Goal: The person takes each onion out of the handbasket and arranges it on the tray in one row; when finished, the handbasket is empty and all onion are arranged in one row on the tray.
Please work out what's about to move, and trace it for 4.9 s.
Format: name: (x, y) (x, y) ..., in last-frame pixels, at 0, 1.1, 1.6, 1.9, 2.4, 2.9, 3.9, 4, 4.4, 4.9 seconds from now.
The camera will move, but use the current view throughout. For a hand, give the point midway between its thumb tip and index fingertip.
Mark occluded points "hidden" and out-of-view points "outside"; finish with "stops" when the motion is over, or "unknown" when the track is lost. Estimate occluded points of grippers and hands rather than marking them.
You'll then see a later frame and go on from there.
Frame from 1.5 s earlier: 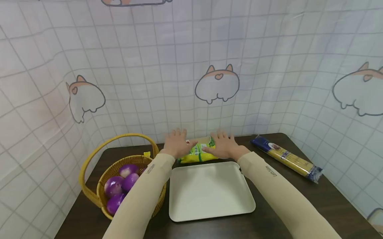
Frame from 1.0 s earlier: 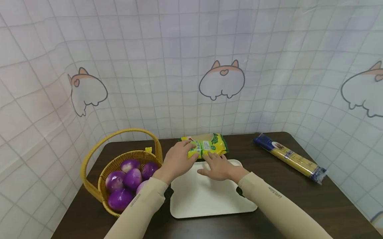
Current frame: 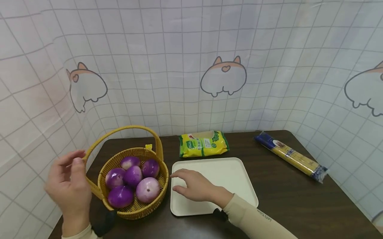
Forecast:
purple onion: (148, 190) (148, 190) (147, 190) (146, 192) (145, 194) (145, 191) (161, 175) (164, 172) (173, 167) (180, 165)
left hand: (85, 153) (110, 167) stops
right hand: (172, 179) (151, 183) (148, 183) (145, 186) (141, 192) (141, 188) (156, 169) (160, 166) (171, 163) (179, 160)

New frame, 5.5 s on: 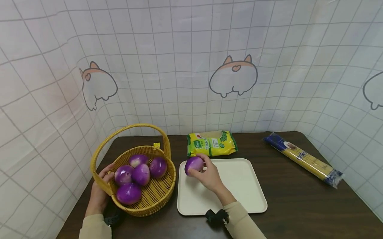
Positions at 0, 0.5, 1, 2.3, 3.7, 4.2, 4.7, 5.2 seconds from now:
right hand: (192, 160) (193, 165) (192, 168) (192, 167) (178, 166) (162, 178) (154, 174) (144, 173)

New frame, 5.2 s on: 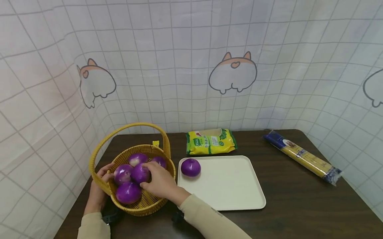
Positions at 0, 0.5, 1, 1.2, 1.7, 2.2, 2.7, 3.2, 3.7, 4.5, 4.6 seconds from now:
purple onion: (141, 173) (139, 174) (138, 177) (139, 178) (141, 180) (144, 180) (148, 177) (153, 177) (169, 171) (197, 159) (200, 157)
right hand: (143, 172) (140, 175) (140, 176) (141, 176) (142, 178) (144, 176) (146, 173) (153, 171) (169, 166) (196, 153) (199, 153)

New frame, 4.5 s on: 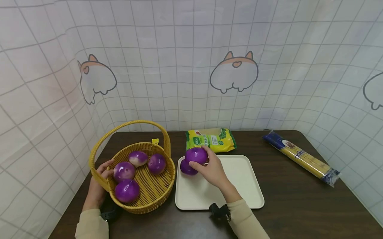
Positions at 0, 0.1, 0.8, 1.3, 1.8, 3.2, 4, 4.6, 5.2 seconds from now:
purple onion: (196, 157) (200, 156) (215, 159) (215, 163) stops
right hand: (196, 152) (199, 151) (213, 153) (213, 158) (212, 160) (213, 162) (218, 160) (214, 149) (202, 151)

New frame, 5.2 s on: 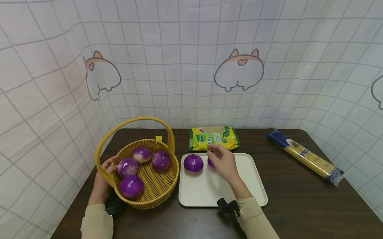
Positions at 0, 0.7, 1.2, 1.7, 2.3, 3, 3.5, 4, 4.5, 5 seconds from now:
right hand: (206, 149) (178, 166) (166, 178) (157, 180) (146, 176) (134, 178) (133, 183) stops

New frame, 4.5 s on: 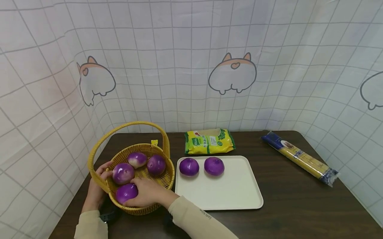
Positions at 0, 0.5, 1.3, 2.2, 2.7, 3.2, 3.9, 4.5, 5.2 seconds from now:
purple onion: (127, 194) (130, 194) (142, 182) (158, 180) (166, 183) (176, 187) (199, 175) (222, 165) (235, 165)
right hand: (130, 190) (131, 189) (142, 179) (156, 177) (165, 179) (174, 183) (197, 172) (219, 161) (232, 161)

